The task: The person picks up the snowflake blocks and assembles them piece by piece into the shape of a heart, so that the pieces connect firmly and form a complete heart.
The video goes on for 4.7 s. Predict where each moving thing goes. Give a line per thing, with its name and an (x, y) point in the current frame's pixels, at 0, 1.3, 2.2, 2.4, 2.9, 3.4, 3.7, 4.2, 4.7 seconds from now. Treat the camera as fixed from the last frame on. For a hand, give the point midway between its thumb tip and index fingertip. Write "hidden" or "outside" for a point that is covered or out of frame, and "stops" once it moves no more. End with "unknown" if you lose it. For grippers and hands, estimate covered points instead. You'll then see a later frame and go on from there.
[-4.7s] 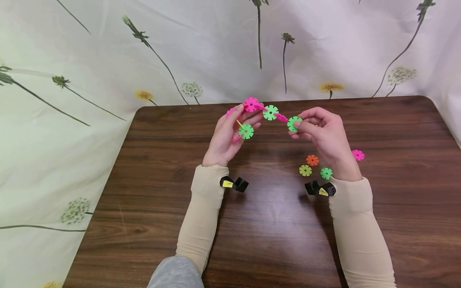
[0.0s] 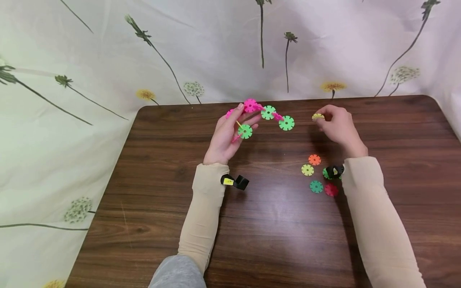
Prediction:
light green snowflake block: (287, 123) (283, 116) (284, 117) (284, 115) (283, 116) (285, 118) (287, 116) (289, 114) (295, 111)
yellow snowflake block: hidden (299, 120) (296, 120) (296, 118) (295, 120) (296, 120) (298, 118) (300, 116) (307, 112)

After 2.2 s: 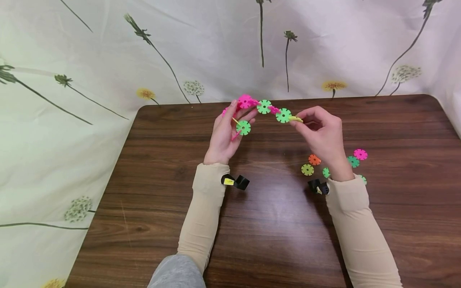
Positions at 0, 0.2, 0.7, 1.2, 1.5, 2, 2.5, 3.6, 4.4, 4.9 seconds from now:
light green snowflake block: (284, 116) (283, 114) (283, 116) (284, 117) (287, 115) (289, 113) (295, 111) (287, 109) (287, 107) (287, 103)
yellow snowflake block: (296, 119) (296, 117) (295, 119) (296, 120) (297, 117) (299, 116) (307, 112) (299, 111) (298, 109) (299, 104)
pink snowflake block: (360, 154) (360, 154) (360, 154) (360, 154) (360, 154) (360, 154) (360, 154) (360, 154) (320, 143) (286, 134)
left hand: (229, 99) (228, 99) (229, 100) (231, 102) (232, 103) (234, 102) (242, 105) (236, 102) stops
right hand: (282, 121) (283, 120) (280, 122) (282, 122) (283, 120) (286, 117) (293, 113) (350, 132) unknown

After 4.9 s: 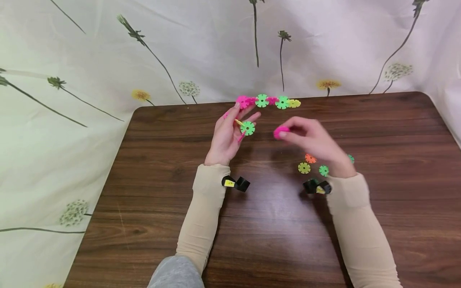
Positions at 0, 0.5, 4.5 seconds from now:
light green snowflake block: (282, 102) (288, 104) (259, 79)
yellow snowflake block: (294, 103) (300, 104) (267, 72)
pink snowflake block: (281, 133) (264, 134) (271, 133)
right hand: (267, 134) (250, 134) (259, 131)

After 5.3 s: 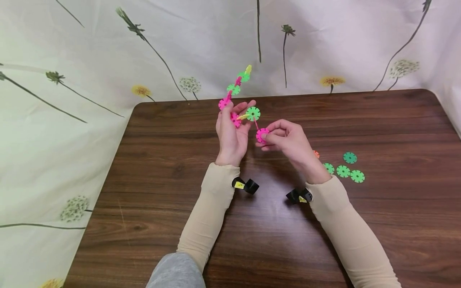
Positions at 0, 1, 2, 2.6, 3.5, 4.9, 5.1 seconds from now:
light green snowflake block: (245, 77) (255, 78) stops
yellow snowflake block: (249, 70) (262, 71) stops
right hand: (251, 133) (249, 132) (248, 134) (248, 133) (250, 134) (300, 157) (296, 146)

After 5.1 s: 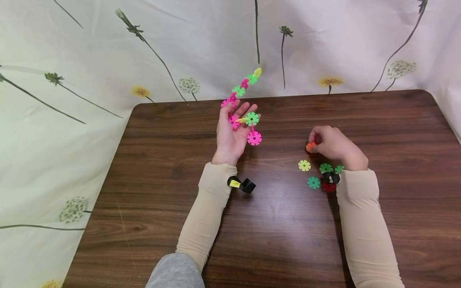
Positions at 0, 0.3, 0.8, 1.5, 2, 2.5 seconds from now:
yellow snowflake block: (257, 73) (258, 76) (254, 75) (252, 76) (248, 78) hidden
pink snowflake block: (254, 138) (253, 139) (251, 139) (250, 140) (245, 141) hidden
orange snowflake block: (310, 147) (281, 132) (266, 137) (264, 137) (259, 140) hidden
right hand: (294, 146) (268, 133) (251, 139) (245, 140) (241, 142) unknown

